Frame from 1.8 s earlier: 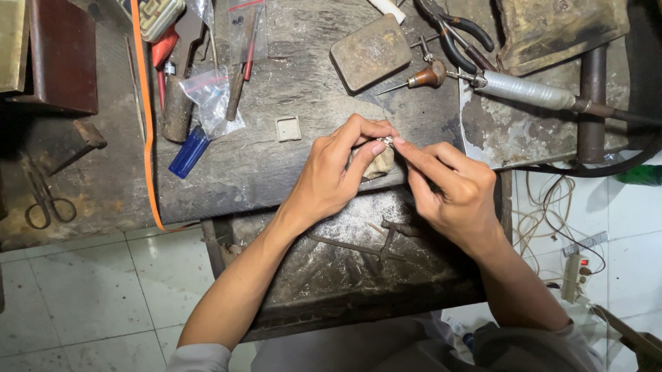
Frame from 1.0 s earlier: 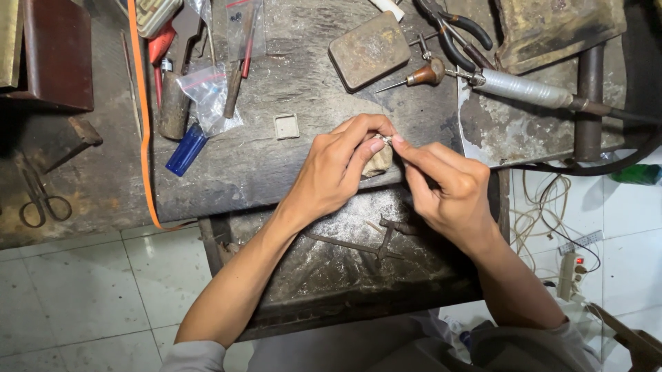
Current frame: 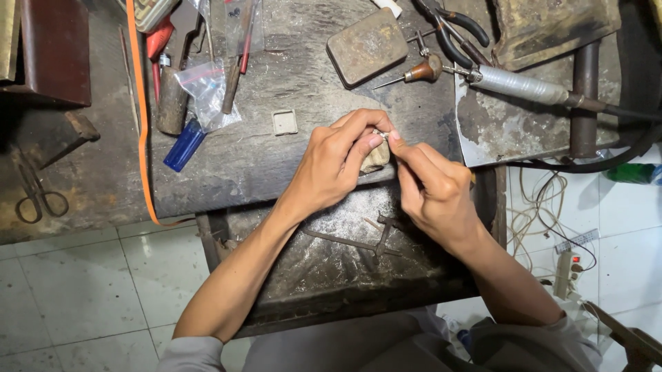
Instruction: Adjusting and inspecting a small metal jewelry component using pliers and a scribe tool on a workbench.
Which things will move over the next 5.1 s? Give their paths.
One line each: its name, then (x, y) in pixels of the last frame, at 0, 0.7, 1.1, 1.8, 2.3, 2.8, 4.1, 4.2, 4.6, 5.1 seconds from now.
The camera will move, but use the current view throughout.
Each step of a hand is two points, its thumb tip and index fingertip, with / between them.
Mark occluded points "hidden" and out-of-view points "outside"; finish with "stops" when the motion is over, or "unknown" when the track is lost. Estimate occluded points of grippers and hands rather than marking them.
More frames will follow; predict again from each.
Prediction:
thin metal scribe tool: hidden hidden hidden hidden hidden hidden (418, 148) (419, 145) (412, 146) (402, 142)
left hand: (381, 133)/(393, 127) (381, 134)/(394, 126) (379, 132)/(391, 125) (379, 134)/(389, 123) (379, 138)/(389, 128) (381, 132)/(391, 125) (379, 134)/(389, 124) (378, 133)/(387, 122) (373, 130)/(383, 119) (372, 129)/(381, 119)
right hand: (402, 153)/(386, 151) (401, 156)/(387, 152) (406, 153)/(389, 143) (404, 150)/(388, 136) (403, 153)/(387, 144) (402, 152)/(386, 148) (425, 133)/(412, 118) (426, 131)/(413, 115) (420, 131)/(406, 117) (410, 141)/(396, 128)

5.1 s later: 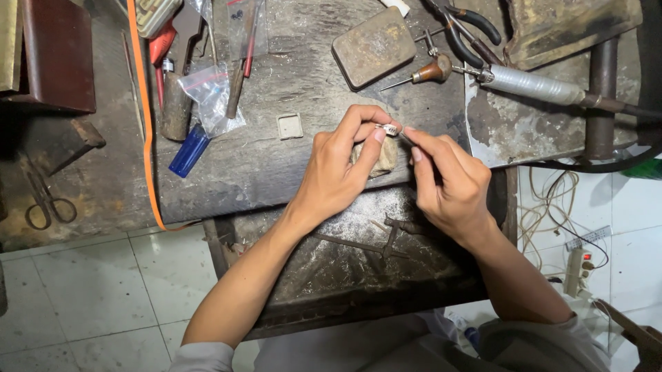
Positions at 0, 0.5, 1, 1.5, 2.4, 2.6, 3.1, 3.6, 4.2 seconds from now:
left hand: (379, 134)/(388, 123) (377, 132)/(388, 121) (384, 134)/(393, 123) (387, 138)/(392, 124) (386, 139)/(399, 132) (387, 139)/(401, 131) (389, 138)/(401, 135) (391, 138)/(403, 133) (377, 139)/(395, 126)
right hand: (418, 146)/(404, 132) (413, 149)/(398, 135) (411, 149)/(397, 136) (409, 150)/(395, 137) (412, 152)/(398, 145) (408, 152)/(397, 148) (414, 168)/(398, 143) (412, 175)/(397, 135) (444, 91)/(432, 70)

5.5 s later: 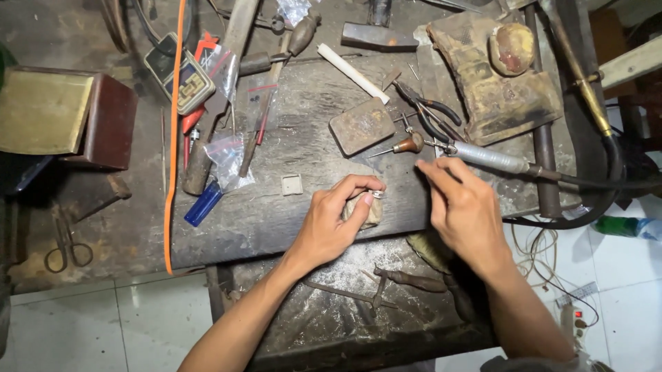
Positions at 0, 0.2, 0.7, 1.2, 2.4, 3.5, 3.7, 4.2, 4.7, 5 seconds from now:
thin metal scribe tool: (424, 174) (417, 182) (416, 186) (413, 187) (412, 188) (395, 213) stops
right hand: (435, 181)/(418, 171) (429, 190)/(416, 183) (429, 192)/(414, 186) (423, 195)/(411, 188) (421, 196)/(411, 188) (401, 213)/(386, 206) (398, 211)/(384, 204) (400, 212)/(385, 205) stops

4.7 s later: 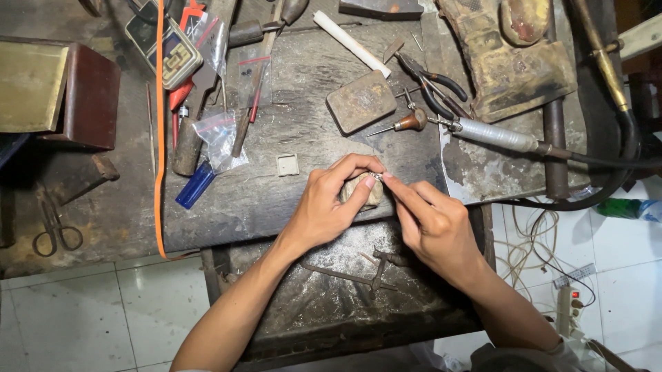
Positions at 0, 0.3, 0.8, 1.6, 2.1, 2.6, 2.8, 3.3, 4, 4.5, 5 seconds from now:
right hand: (401, 194)/(387, 188) (400, 196)/(386, 189) (400, 197)/(384, 189) (405, 197)/(386, 188) (406, 196)/(387, 186) (410, 198)/(406, 213) (411, 201)/(409, 214) (422, 212)/(430, 217) (410, 195)/(386, 176) (406, 191)/(385, 173) (400, 189)/(386, 165)

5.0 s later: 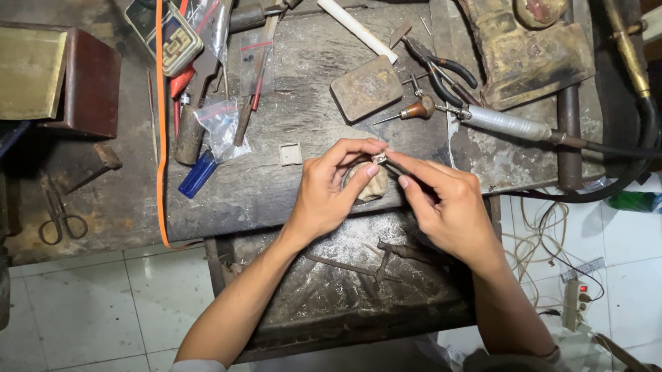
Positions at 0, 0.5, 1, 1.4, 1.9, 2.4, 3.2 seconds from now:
small silver ring: (379, 158) (377, 154) (369, 149) (348, 143) (351, 147) (351, 144) hidden
thin metal scribe tool: (398, 173) (399, 173) (405, 167) (407, 167) (411, 166) (416, 167) (456, 155)
small zip bag with dark stones: (257, 67) (257, 67) (257, 67) (257, 67) (257, 67) (263, 59) (404, 146)
left hand: (377, 168)/(378, 150) (377, 170)/(373, 145) (372, 164)/(365, 139) (351, 156)/(347, 136) (351, 164)/(352, 142) (284, 89)/(250, 43) (409, 173)/(412, 126)
right hand: (405, 179)/(390, 154) (405, 178)/(404, 136) (416, 174)/(413, 140) (418, 175)/(415, 141) (424, 173)/(422, 139) (424, 171)/(429, 131) (422, 160)/(425, 153)

